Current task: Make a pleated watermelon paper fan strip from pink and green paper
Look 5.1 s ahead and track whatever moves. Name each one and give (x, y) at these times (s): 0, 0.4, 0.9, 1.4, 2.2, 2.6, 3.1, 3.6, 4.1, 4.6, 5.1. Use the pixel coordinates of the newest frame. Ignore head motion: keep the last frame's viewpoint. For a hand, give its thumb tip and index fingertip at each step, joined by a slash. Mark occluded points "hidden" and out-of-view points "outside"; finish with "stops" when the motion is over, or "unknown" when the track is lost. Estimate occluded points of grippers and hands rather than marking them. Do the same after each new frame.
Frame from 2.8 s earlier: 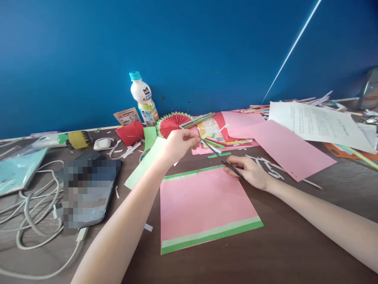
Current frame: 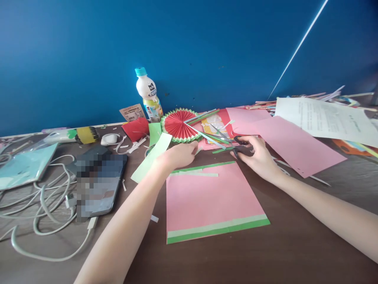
black-handled scissors: (235, 148) (233, 147) (229, 154) (229, 154) (234, 149) (235, 149) (228, 164) (237, 146) (239, 148) (245, 142) (242, 144)
wide pale green paper piece: (151, 158) (151, 158) (154, 159) (153, 158) (155, 162) (156, 164) stops
roll of white double-sided tape: (163, 153) (163, 153) (163, 153) (163, 153) (175, 139) (182, 129) (191, 145) (202, 160) (196, 157) (195, 157) (182, 149)
left hand: (188, 157)/(195, 157) (188, 149)/(192, 151) (153, 146)/(156, 146) (160, 163)/(162, 160) unknown
right hand: (233, 153)/(236, 142) (232, 154)/(234, 143) (233, 159)/(235, 158) (233, 158)/(236, 158) (232, 154)/(237, 153) (232, 156)/(236, 151) (230, 174)/(233, 168) (226, 163)/(231, 153) (226, 164)/(232, 153) (232, 160)/(237, 151) (235, 159)/(239, 157)

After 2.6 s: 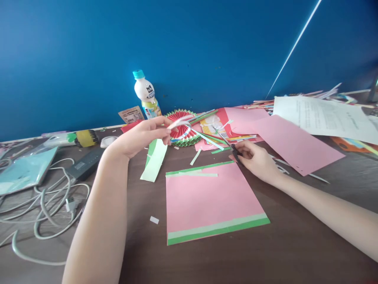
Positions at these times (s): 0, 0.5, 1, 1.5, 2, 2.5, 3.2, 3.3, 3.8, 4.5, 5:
black-handled scissors: (233, 149) (227, 164) (235, 147) (236, 148) (243, 142) (239, 144) (227, 166) stops
roll of white double-sided tape: (180, 131) (189, 146) (200, 161) (195, 157) (193, 158) (180, 150) (180, 149) (181, 150) (181, 152) (185, 156) (186, 156)
left hand: (173, 132)/(173, 133) (186, 143)/(187, 143) (204, 160)/(203, 163) (199, 160)/(202, 156) (202, 154)/(204, 155) (190, 147)/(192, 146) (191, 145)/(192, 142) (192, 147)/(193, 144) (192, 150)/(194, 147) (192, 153)/(199, 152) (193, 154)/(199, 153)
right hand: (230, 157)/(234, 151) (228, 174)/(232, 168) (224, 163)/(229, 153) (224, 165)/(230, 153) (230, 160)/(235, 151) (233, 159)/(237, 157) (231, 175)/(233, 175) stops

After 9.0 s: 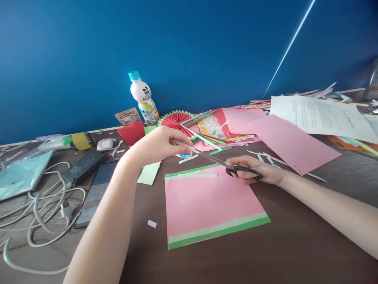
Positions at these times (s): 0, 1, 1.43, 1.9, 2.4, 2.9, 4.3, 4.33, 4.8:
left hand: (191, 151)/(193, 150) (196, 154)/(200, 154) stops

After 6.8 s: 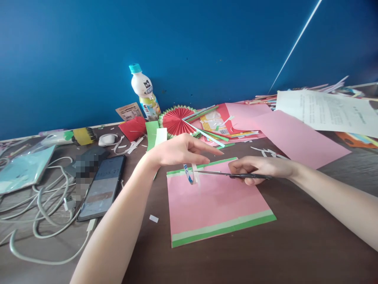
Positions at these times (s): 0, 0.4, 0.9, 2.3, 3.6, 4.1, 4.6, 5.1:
black-handled scissors: (229, 174) (231, 176) (231, 176) (232, 176) (231, 129) stops
roll of white double-sided tape: (189, 173) (192, 175) (192, 176) (179, 164) (187, 146) (182, 142) (178, 139) (182, 129)
small cut piece of white tape: hidden hidden hidden (194, 173) (201, 147) (197, 147) (198, 140) (199, 132)
left hand: (209, 162)/(219, 156) (212, 168)/(224, 161) (213, 169)/(225, 165) (196, 154)/(206, 149) (186, 145)/(195, 137) (188, 146)/(190, 140) (188, 138)/(190, 132) (184, 126)/(180, 120)
right hand: (240, 185)/(245, 180) (244, 189)/(248, 180) (241, 186)/(248, 178) (241, 186)/(250, 180) (231, 132)/(236, 126) (205, 153)/(209, 154) (205, 147)/(214, 148) (211, 139)/(219, 143)

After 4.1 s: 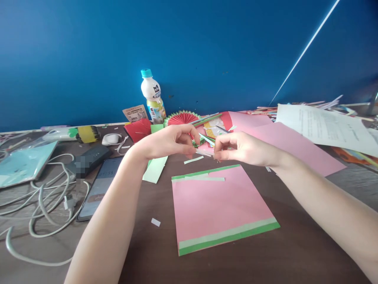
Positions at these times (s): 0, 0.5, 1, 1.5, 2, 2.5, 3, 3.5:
roll of white double-sided tape: (192, 147) (190, 144) (195, 135) (182, 144) (173, 164) (174, 165) (174, 165) hidden
small cut piece of white tape: (205, 153) (207, 146) (210, 139) (213, 162) (207, 172) (208, 169) (207, 174) (205, 177)
left hand: (197, 151)/(199, 146) (198, 143)/(200, 138) (196, 132)/(193, 126) (187, 144)/(186, 140) (195, 161)/(196, 166) (200, 170)/(198, 173) (197, 174)/(194, 179) (197, 179)/(191, 181)
right hand: (213, 159)/(216, 160) (214, 153)/(222, 155) (221, 146)/(229, 150) (218, 170)/(220, 165) (217, 176)/(213, 178) (216, 172)/(209, 170) (215, 175)/(217, 173) (214, 180)/(214, 179)

